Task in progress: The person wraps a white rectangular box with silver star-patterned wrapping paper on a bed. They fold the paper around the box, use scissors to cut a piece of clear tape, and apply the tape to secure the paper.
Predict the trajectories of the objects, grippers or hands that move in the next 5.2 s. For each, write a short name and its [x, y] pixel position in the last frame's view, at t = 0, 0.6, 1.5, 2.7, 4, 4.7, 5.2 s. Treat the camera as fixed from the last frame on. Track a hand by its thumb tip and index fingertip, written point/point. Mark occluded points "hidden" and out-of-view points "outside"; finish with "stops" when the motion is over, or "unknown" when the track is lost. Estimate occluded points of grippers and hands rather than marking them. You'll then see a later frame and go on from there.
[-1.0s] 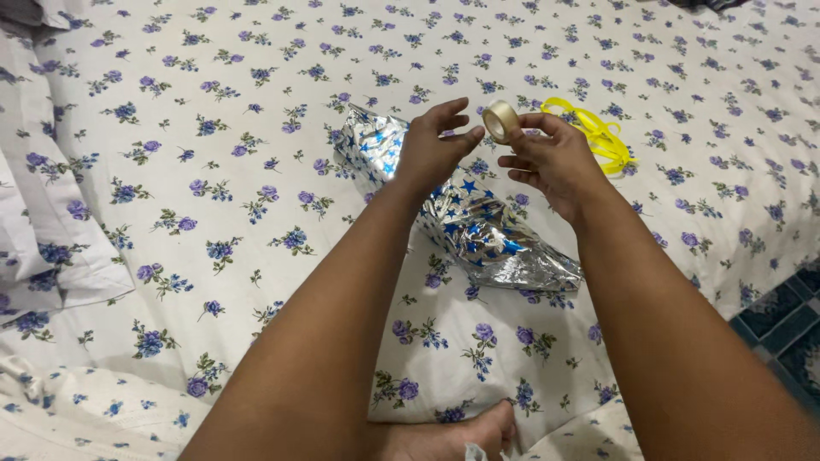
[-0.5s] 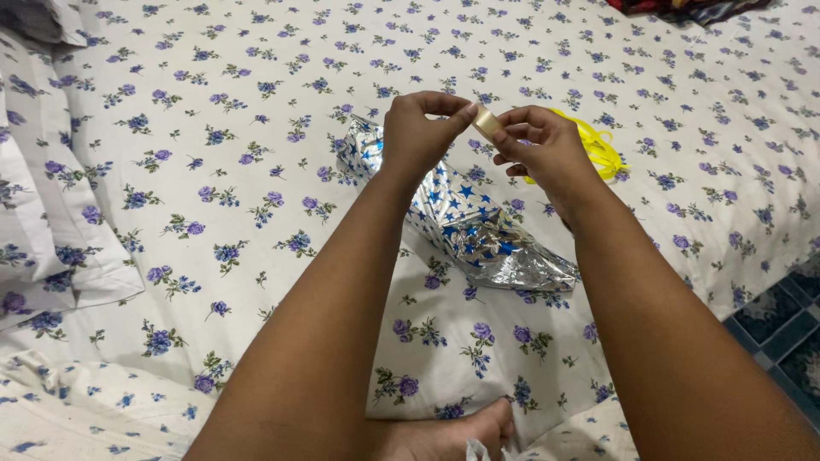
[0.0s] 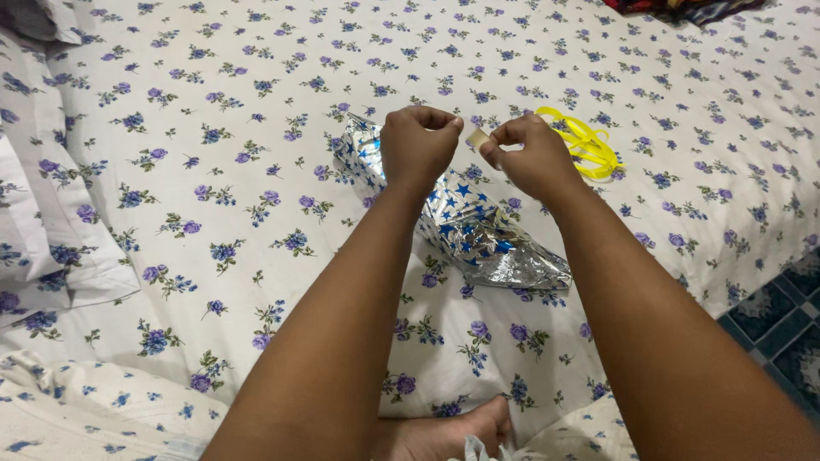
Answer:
roll of clear tape: [479, 141] [484, 136] [443, 168] [441, 171] [442, 176] [459, 163] [460, 164]
black-handled scissors: hidden [557, 200] [559, 172] [537, 176] [544, 172] hidden hidden
left hand: [457, 122]/[451, 128] [472, 133]/[455, 122] [457, 152]/[441, 122] [457, 159]/[454, 125] [459, 162]/[454, 123] [468, 144]/[457, 100] [469, 147]/[457, 95]
right hand: [481, 153]/[493, 147] [548, 156]/[557, 173] [573, 194]/[570, 198] [556, 199]/[551, 198] [569, 195]/[561, 193] [483, 140]/[472, 135] [475, 129]/[472, 130]

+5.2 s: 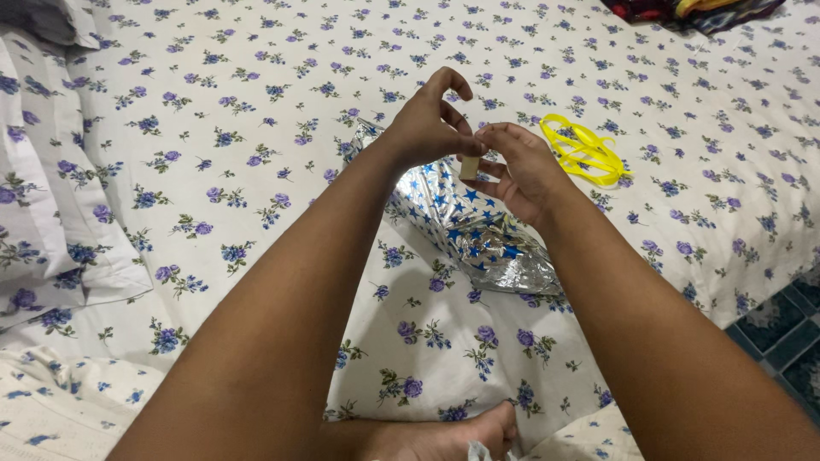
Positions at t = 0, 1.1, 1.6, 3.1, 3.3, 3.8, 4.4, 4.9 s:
roll of clear tape: [469, 166] [474, 154] [475, 156] hidden hidden hidden hidden [543, 196]
silver star-patterned wrapping paper: [457, 222] [457, 222] [457, 222] [457, 222] [457, 222] [457, 222] [443, 204] [438, 207]
piece of clear tape: hidden hidden hidden [457, 141] [457, 144] [449, 143] [460, 159] [438, 175]
left hand: [479, 150]/[467, 97] [469, 120]/[462, 78] [472, 127]/[462, 85] [450, 142]/[455, 134] [445, 141]/[452, 134] [441, 137]/[451, 136] [424, 189]/[423, 187] [431, 202]/[411, 157]
right hand: [485, 132]/[482, 133] [484, 126]/[484, 129] [484, 129]/[484, 132] [476, 133]/[469, 118] [472, 136]/[473, 122] [467, 134]/[461, 137] [468, 150]/[463, 153] [439, 172]/[441, 175]

